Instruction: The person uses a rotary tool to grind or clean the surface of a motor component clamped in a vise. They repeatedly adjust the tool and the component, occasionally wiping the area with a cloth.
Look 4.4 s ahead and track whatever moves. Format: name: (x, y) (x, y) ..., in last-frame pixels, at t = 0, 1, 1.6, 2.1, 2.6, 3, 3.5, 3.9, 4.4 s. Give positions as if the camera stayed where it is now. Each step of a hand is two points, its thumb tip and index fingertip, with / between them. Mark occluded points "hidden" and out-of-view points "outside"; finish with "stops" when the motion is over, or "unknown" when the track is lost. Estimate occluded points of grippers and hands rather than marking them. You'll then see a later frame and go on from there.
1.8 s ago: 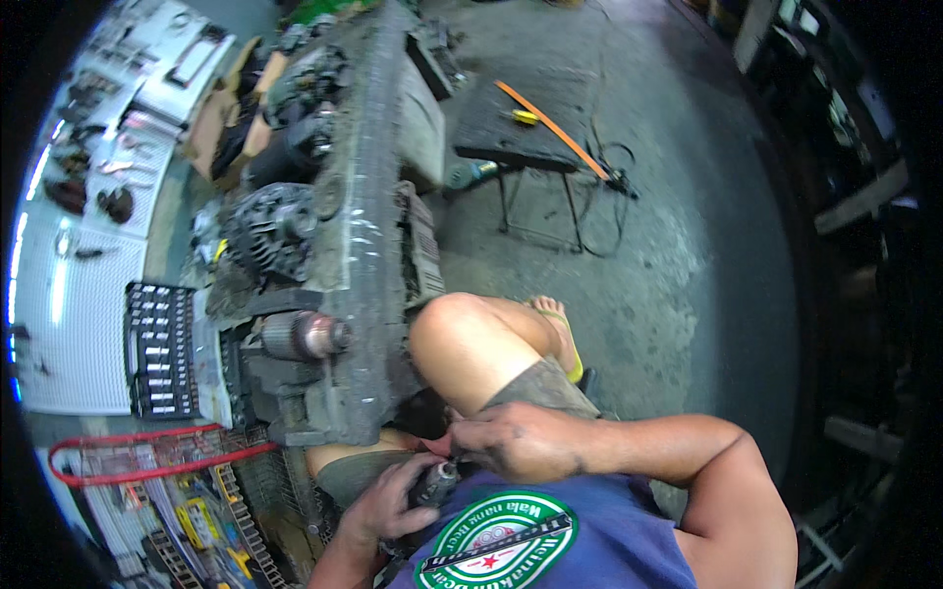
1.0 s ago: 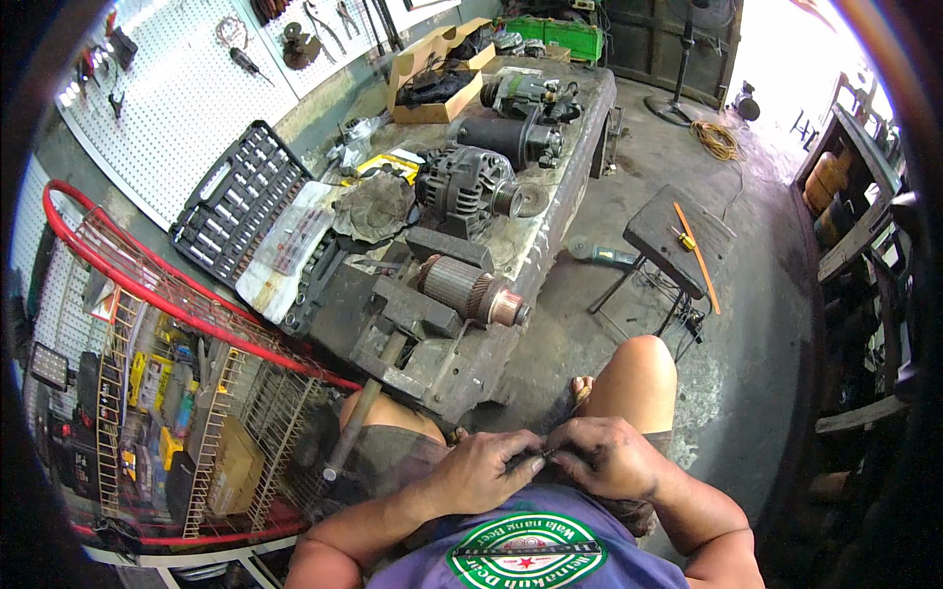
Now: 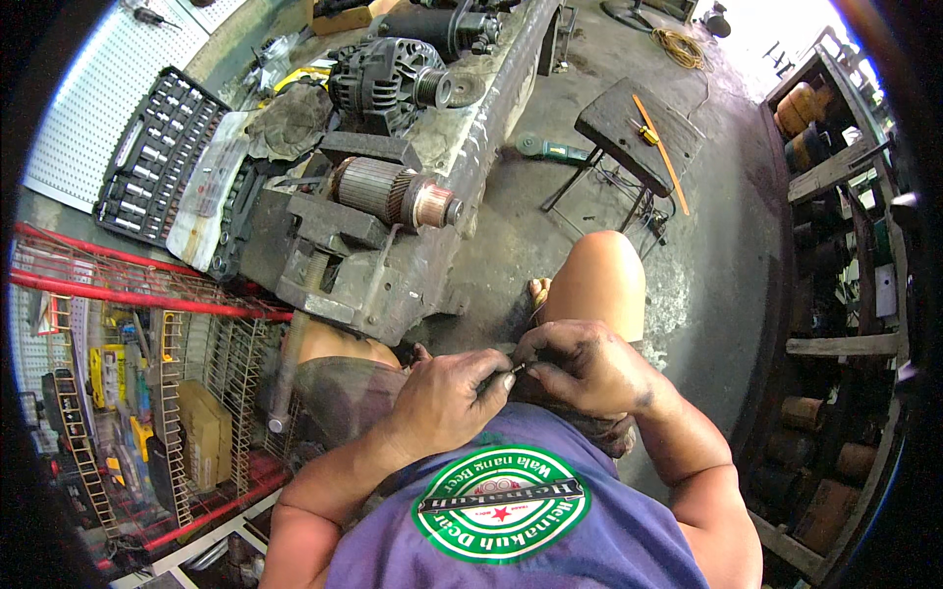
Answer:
small metal mandrel bit: (517, 370) (522, 359) (515, 345) (508, 357) (511, 361) (511, 361) (521, 346) (431, 353) (531, 321)
left hand: (511, 382)/(502, 371) (519, 372)/(511, 357) (512, 366)/(505, 349) (506, 371)/(502, 354) (512, 371)/(505, 354) (511, 374)/(503, 355) (515, 363)/(508, 348) (439, 360)/(441, 365) (536, 329)/(533, 340)
right hand: (538, 373)/(527, 360) (543, 359)/(537, 346) (530, 358)/(523, 347) (518, 365)/(517, 350) (524, 367)/(519, 355) (528, 365)/(520, 353) (546, 340)/(538, 330) (658, 168)/(659, 164) (665, 160)/(662, 160)

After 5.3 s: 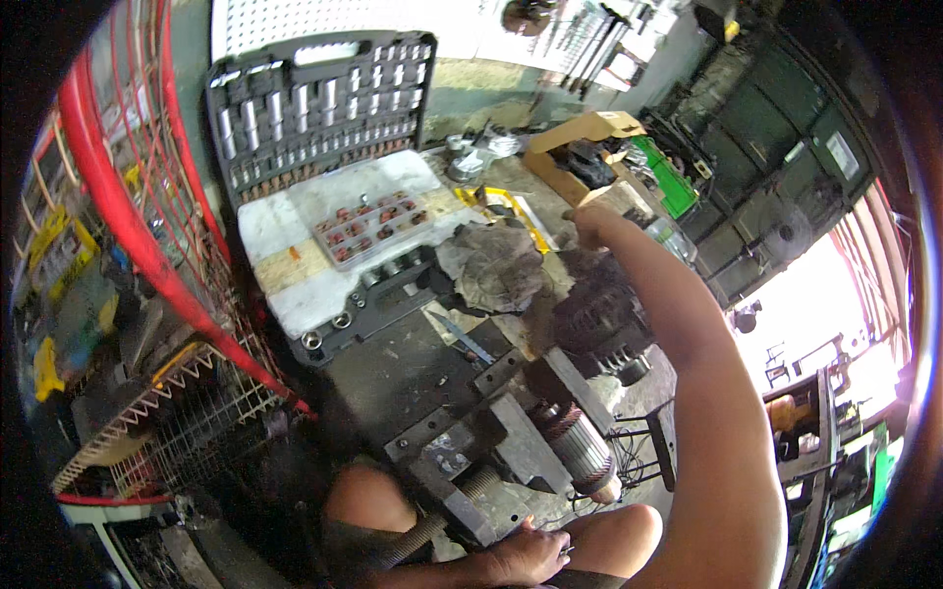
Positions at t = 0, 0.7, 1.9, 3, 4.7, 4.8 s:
small round disc container: hidden hidden (436, 312) (449, 321) (435, 342) (434, 342)
right hand: (582, 240)/(566, 220) (550, 242)/(541, 237) (456, 353)/(434, 329) (449, 339)/(444, 315) (454, 347)/(453, 337) (449, 349)/(450, 337)

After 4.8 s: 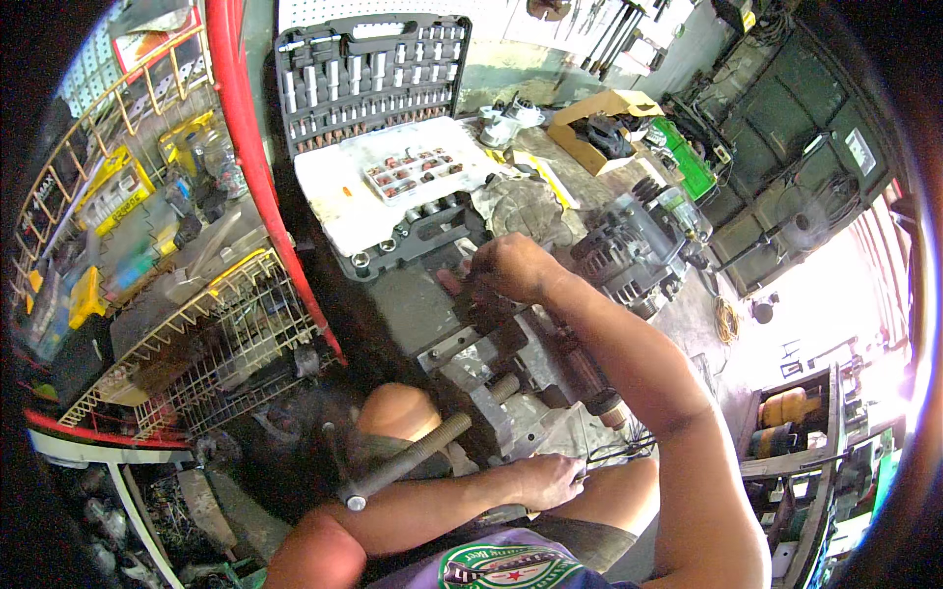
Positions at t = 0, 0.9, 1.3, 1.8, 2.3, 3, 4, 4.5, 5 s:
small metal mandrel bit: (579, 477) (581, 474) (574, 493) (560, 513) (542, 501) (542, 494) (533, 481) (531, 477) (518, 473)
small reddish cutting disc: hidden (584, 295) (591, 486) (561, 529) (548, 508) (552, 500) (546, 486) (544, 480) (533, 476)
left hand: (579, 487)/(571, 474) (590, 488)/(578, 490) (577, 508)/(580, 486) (568, 512)/(558, 506) (547, 505)/(539, 498) (549, 501)/(543, 492) (544, 489)/(538, 481) (544, 487)/(539, 477) (530, 481)/(529, 472)
right hand: (479, 276)/(480, 268) (590, 304)/(591, 298) (599, 485)/(598, 482) (603, 503)/(605, 486) (680, 419)/(678, 418) (689, 413)/(685, 411) (695, 411)/(693, 411) (658, 450)/(660, 447) (562, 481)/(560, 475)

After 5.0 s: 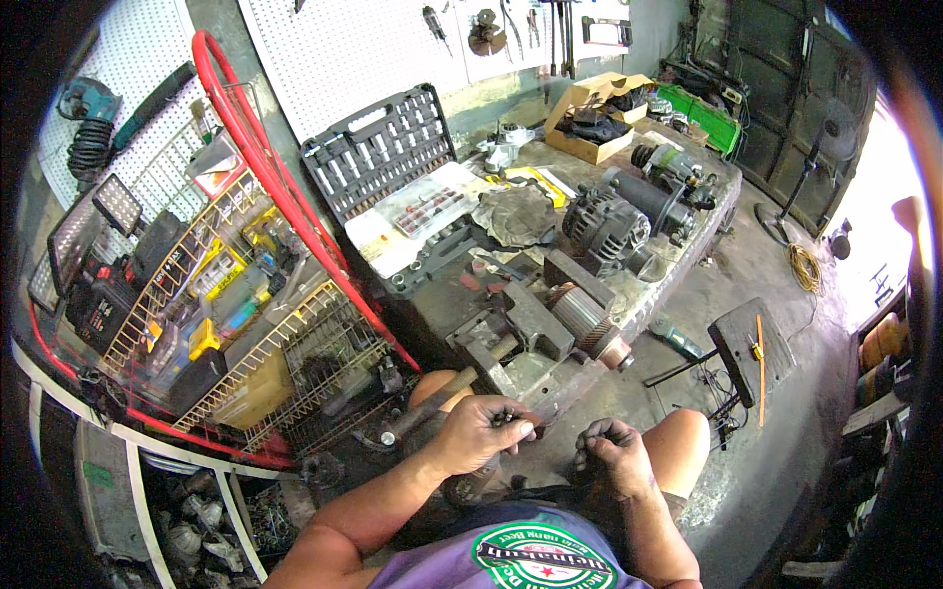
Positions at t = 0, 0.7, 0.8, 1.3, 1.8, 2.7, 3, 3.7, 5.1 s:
small metal mandrel bit: (522, 420) (527, 421) (526, 420) (522, 417) (526, 418) (536, 427) (538, 429) stops
left hand: (529, 425)/(536, 422) (536, 429)/(536, 424) (535, 429)/(534, 423) (530, 422)/(534, 419) (532, 423)/(536, 420) (540, 435)/(540, 423) (542, 437)/(542, 426) stops
right hand: (589, 440)/(588, 436) (579, 451)/(577, 446) (576, 452)/(576, 446) (570, 456)/(567, 450) (570, 446)/(569, 444) (552, 433)/(557, 428) (554, 435)/(557, 429) (554, 435)/(561, 432) (562, 434)/(561, 432)

